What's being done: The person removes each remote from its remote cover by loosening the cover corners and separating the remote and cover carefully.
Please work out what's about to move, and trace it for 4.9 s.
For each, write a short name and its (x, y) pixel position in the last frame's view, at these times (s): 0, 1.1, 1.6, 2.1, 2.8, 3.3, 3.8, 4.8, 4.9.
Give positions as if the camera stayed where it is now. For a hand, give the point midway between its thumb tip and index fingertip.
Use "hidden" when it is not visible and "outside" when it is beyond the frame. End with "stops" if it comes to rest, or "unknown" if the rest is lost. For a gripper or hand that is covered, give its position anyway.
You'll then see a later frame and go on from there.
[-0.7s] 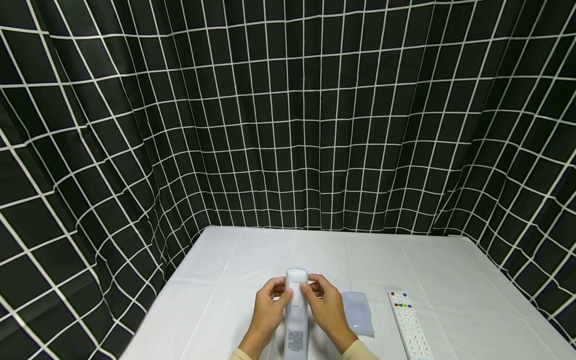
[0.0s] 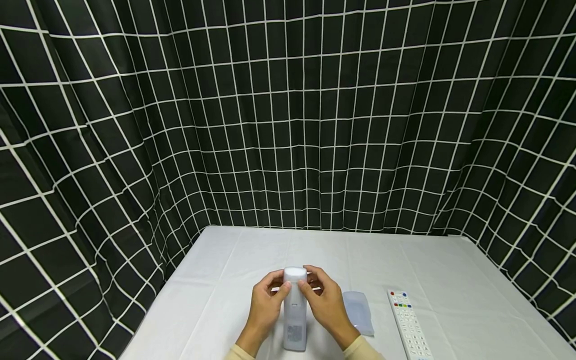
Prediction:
left hand: (295, 277) (295, 271) (295, 273) (296, 277) (295, 278) (292, 276) (289, 271) (284, 279) (284, 279)

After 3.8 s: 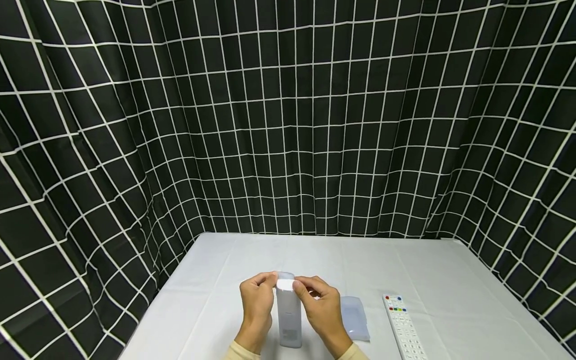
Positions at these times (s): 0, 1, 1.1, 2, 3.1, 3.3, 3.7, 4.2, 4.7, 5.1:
translucent remote cover: (289, 314) (289, 314) (288, 314) (290, 329) (291, 331) (292, 331) (298, 333) stops
left hand: (283, 276) (279, 284) (278, 284) (286, 307) (284, 315) (284, 315) (299, 308) stops

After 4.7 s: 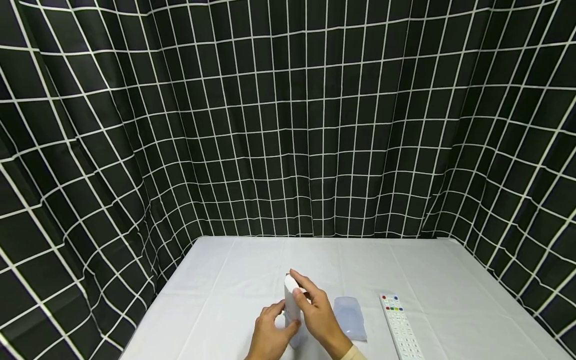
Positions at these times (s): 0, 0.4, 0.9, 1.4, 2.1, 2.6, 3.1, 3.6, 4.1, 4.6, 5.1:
left hand: (300, 310) (299, 311) (294, 315) (293, 319) (294, 324) (293, 330) (291, 334) (287, 339) (288, 340) (290, 325) (296, 321)

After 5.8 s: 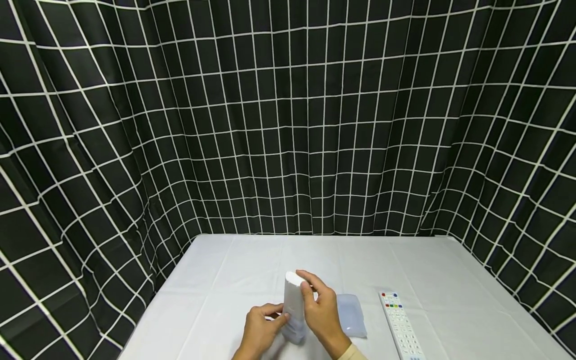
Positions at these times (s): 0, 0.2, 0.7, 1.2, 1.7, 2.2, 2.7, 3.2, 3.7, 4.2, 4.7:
translucent remote cover: (293, 329) (293, 326) (292, 326) (293, 326) (291, 327) (292, 327) (292, 326) (293, 328) (292, 328) (288, 313) (283, 279)
left hand: (294, 311) (294, 310) (293, 317) (290, 318) (282, 329) (284, 331) (288, 324) (291, 314) (290, 313) (286, 297) (282, 290)
right hand: (305, 276) (305, 276) (300, 278) (301, 277) (298, 279) (298, 280) (297, 280) (299, 282) (296, 284) (297, 285) (299, 295)

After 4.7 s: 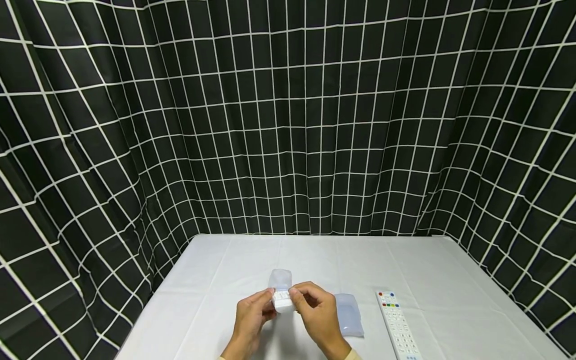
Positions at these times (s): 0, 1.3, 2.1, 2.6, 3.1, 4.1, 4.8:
white remote control: (283, 296) (287, 310) (295, 316) stops
left hand: (279, 290) (282, 291) (286, 298) (279, 278) (279, 280) (271, 278) (273, 277)
right hand: (296, 294) (299, 291) (304, 292) (302, 296) (302, 300) (301, 307) (303, 304)

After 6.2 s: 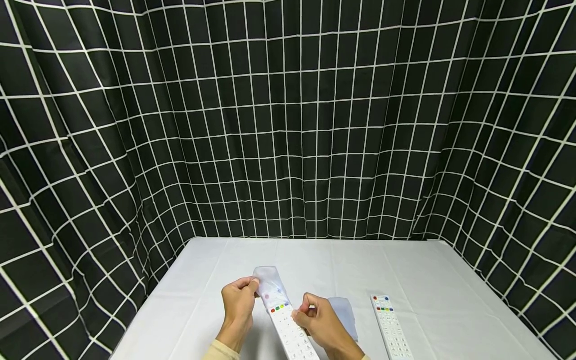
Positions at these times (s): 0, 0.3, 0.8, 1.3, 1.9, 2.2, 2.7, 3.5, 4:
white remote control: (290, 332) (291, 334) (292, 333) (299, 337) (300, 324) (299, 321) (293, 318) (286, 328) (286, 332)
translucent remote cover: (271, 286) (270, 286) (269, 284) (250, 276) (251, 278) (247, 281) (245, 283) (244, 288) (244, 292)
left hand: (264, 281) (263, 281) (263, 280) (247, 270) (248, 273) (245, 275) (242, 276) (242, 280) (244, 284)
right hand: (303, 318) (304, 319) (306, 321) (312, 328) (313, 309) (311, 305) (306, 300) (300, 312) (298, 316)

